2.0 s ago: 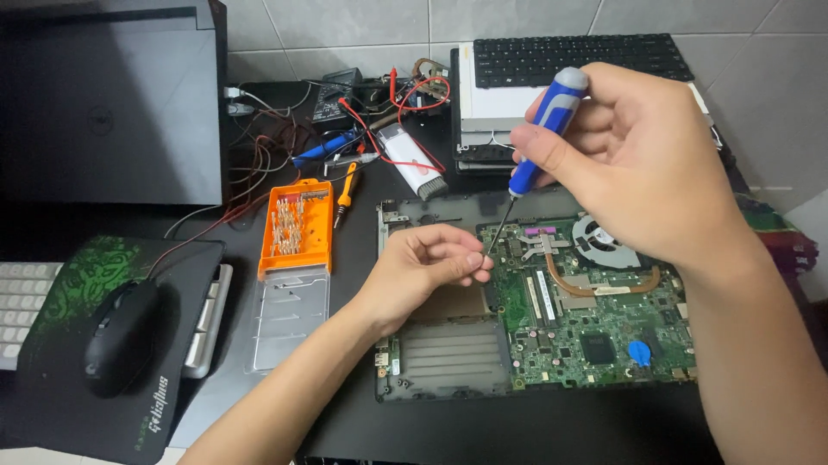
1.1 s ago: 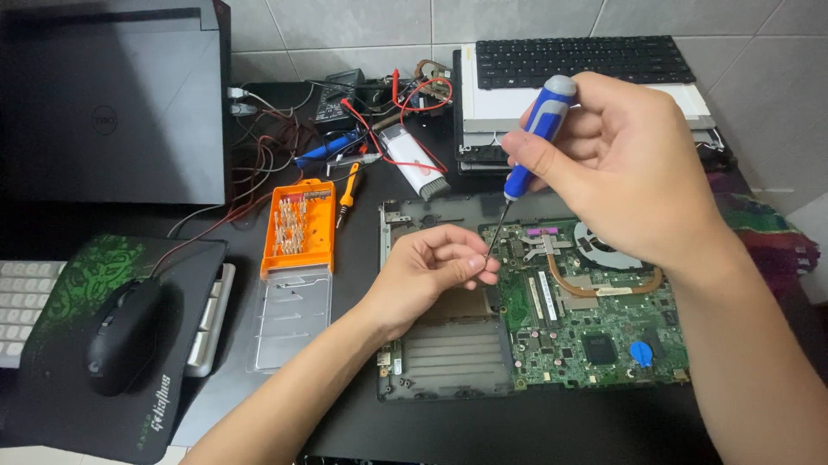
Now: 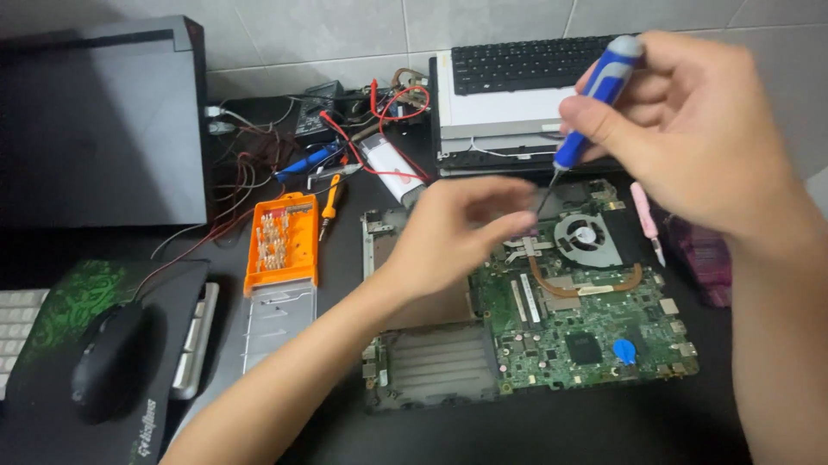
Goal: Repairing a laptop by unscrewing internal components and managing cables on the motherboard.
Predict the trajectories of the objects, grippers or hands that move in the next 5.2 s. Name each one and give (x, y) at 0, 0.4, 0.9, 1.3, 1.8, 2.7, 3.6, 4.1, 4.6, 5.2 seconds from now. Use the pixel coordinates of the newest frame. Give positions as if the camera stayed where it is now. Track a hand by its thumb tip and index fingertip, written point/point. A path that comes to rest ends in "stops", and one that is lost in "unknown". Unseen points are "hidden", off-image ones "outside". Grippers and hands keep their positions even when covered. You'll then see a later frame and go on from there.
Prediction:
blue and gray screwdriver: (590, 110) (654, 73) (662, 87) (659, 98) (661, 108) (663, 117) (660, 123) (662, 125) (641, 118) (653, 126)
left hand: (535, 221)/(537, 188) (621, 168)/(618, 165) (638, 166)/(631, 172) (630, 173)/(627, 178) (639, 177)/(629, 171) (630, 180)/(633, 173) (628, 175)/(628, 185) (642, 168)/(618, 187) (622, 171)/(608, 186) (629, 170)/(609, 193)
right hand: (565, 110)/(581, 98) (616, 82)/(647, 66) (653, 82)/(656, 43) (655, 86)/(642, 67) (635, 94)/(663, 85) (658, 95)/(648, 96) (654, 112)/(628, 107) (660, 114)/(643, 92) (611, 123)/(619, 92) (631, 107)/(670, 116)

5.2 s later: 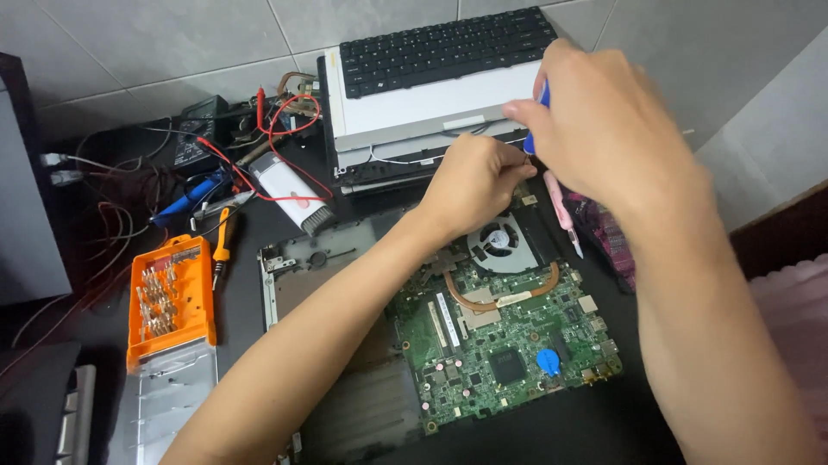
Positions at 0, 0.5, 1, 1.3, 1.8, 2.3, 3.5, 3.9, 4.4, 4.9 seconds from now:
blue and gray screwdriver: (537, 124) (537, 114) (537, 104) (543, 116) (469, 138) (157, 399) (117, 405) (235, 275) (344, 202) (352, 196)
tiny black screw: hidden hidden hidden hidden hidden hidden hidden hidden (267, 323) (290, 309)
left hand: (529, 167)/(513, 195) (524, 173)/(516, 194) (526, 175)/(521, 191) (524, 176)/(506, 195) (273, 194)/(299, 203) outside/(35, 304) (2, 258)/(52, 299) (175, 264)/(209, 266) (288, 304)/(338, 309) (313, 321)/(335, 303)
right hand: (510, 106)/(553, 110) (518, 95)/(539, 90) (523, 116)/(544, 96) (515, 102)/(553, 93) (441, 155)/(467, 56) (138, 427)/(141, 378) (101, 436)/(99, 383) (217, 310)/(216, 248) (324, 221)/(331, 170) (329, 212)/(341, 161)

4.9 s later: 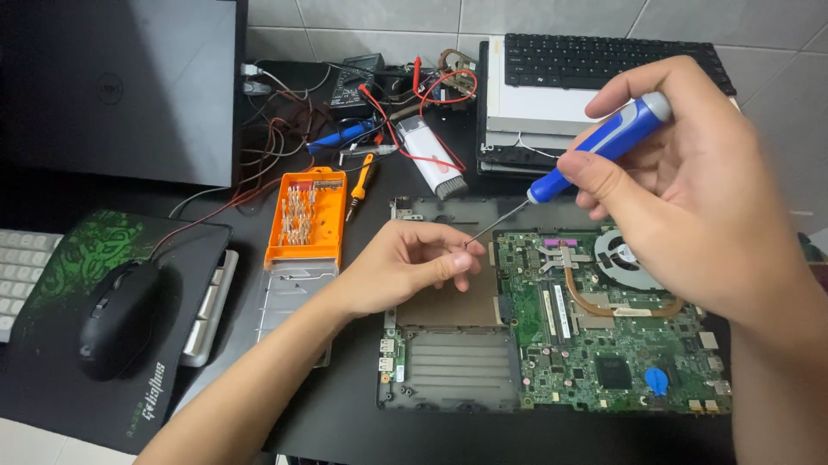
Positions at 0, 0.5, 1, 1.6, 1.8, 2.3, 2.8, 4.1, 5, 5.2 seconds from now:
blue and gray screwdriver: (590, 154) (581, 158) (575, 164) (565, 180) (571, 182) (684, 128) (752, 101) (728, 122) (738, 125) (738, 126)
tiny black screw: (466, 244) (466, 246) (470, 251) (487, 262) (501, 258) hidden hidden hidden hidden hidden
left hand: (468, 264)/(484, 256) (466, 260)/(480, 257) (469, 264)/(479, 266) (488, 271)/(488, 277) (498, 275)/(502, 262) (618, 213)/(612, 217) (692, 179)/(679, 189) (678, 190)/(675, 194) (695, 189)/(686, 184) (687, 188)/(689, 190)
right hand: (559, 163)/(593, 120) (553, 169)/(582, 127) (549, 177)/(573, 133) (537, 200)/(559, 156) (544, 202)/(559, 157) (654, 146)/(679, 92) (748, 97)/(739, 45) (726, 115)/(717, 91) (701, 95)/(758, 131) (720, 127)/(710, 87)

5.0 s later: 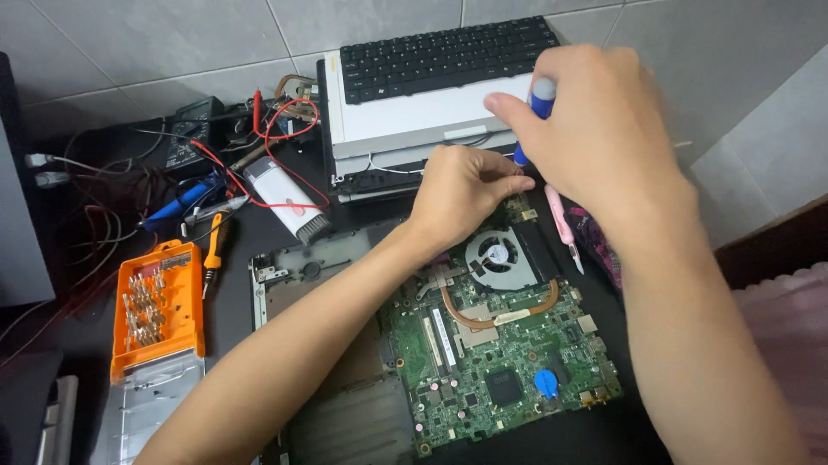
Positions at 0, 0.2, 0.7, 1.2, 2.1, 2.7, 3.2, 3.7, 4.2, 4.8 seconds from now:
blue and gray screwdriver: (533, 123) (530, 126) (530, 126) (523, 130) (526, 129) (536, 134) (527, 131) (523, 136) (521, 154) hidden
left hand: (534, 183)/(527, 179) (529, 183)/(531, 183) (523, 188)/(529, 185) (524, 190)/(523, 193) (523, 189)/(521, 197) (533, 190)/(534, 185) (530, 190)/(525, 190) (525, 188)/(510, 207) (523, 192)/(523, 201) (526, 196)/(525, 199)
right hand: (493, 99)/(552, 126) (511, 133)/(497, 90) (537, 121)/(514, 78) (533, 112)/(501, 102) (548, 103)/(514, 89) (517, 106)/(531, 123) (498, 97)/(545, 129) (523, 110)/(511, 122) (546, 141)/(524, 139) (532, 108)/(548, 113)

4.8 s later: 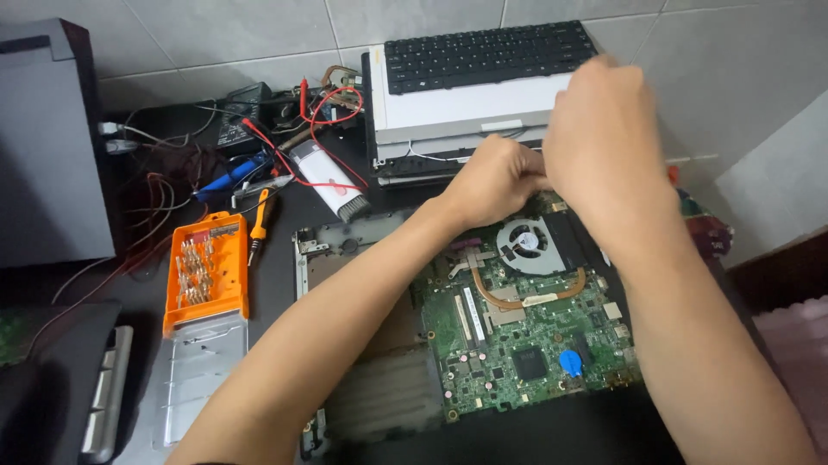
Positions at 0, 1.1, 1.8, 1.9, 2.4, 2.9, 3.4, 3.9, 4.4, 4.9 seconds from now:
blue and gray screwdriver: hidden (188, 268) (172, 354) (171, 356) (177, 319) (343, 196) (369, 199) (390, 189) (411, 184) (399, 196)
tiny black screw: hidden hidden hidden hidden (155, 424) (293, 308) (341, 291) (355, 283) (364, 291) (363, 297)
left hand: (560, 184)/(559, 187) outside/(48, 246) (59, 253)/(98, 259) (62, 254)/(100, 260) (95, 239)/(132, 250) (329, 327)/(320, 292) (364, 298)/(356, 298) (371, 287)/(371, 285) (375, 297)/(378, 274) (376, 301)/(381, 277)
right hand: (574, 99)/(589, 105) (166, 292)/(171, 257) (155, 381)/(179, 358) (157, 381)/(178, 360) (158, 346)/(165, 316) (325, 209)/(337, 182) (353, 211)/(364, 185) (374, 201)/(386, 176) (390, 202)/(402, 173) (374, 221)/(388, 190)

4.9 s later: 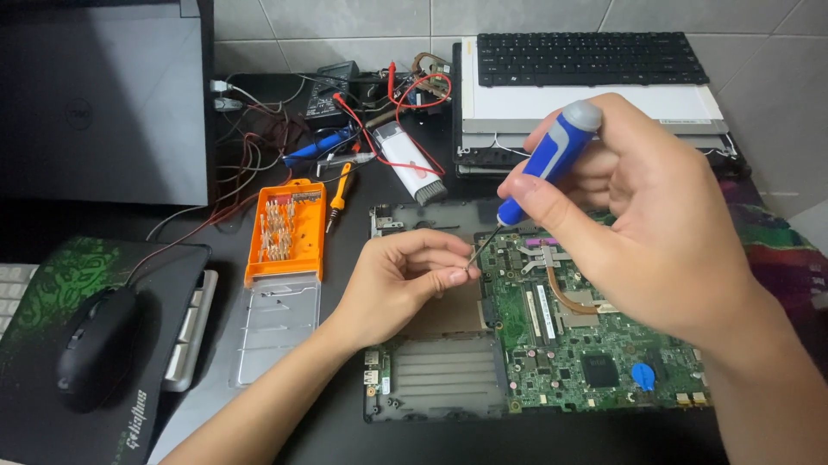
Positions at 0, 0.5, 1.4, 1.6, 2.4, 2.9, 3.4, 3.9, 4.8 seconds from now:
blue and gray screwdriver: (542, 169) (537, 171) (562, 159) (592, 141) (738, 96) (722, 108) (718, 110) (712, 113) (720, 129)
tiny black screw: (467, 267) (473, 274) (504, 246) (530, 231) hidden hidden hidden hidden hidden
left hand: (466, 276)/(471, 255) (469, 281)/(473, 260) (453, 238)/(477, 229) (524, 233)/(532, 208) (685, 167)/(684, 176) (664, 167)/(661, 180) (665, 168)/(664, 179) (662, 169)/(658, 183) (667, 187)/(670, 190)
right hand: (512, 191)/(530, 163) (505, 192)/(531, 177) (530, 180)/(558, 159) (559, 167)/(593, 142) (740, 90)/(722, 28) (728, 96)/(709, 64) (725, 97)/(704, 70) (718, 98)/(699, 67) (717, 108)/(684, 89)

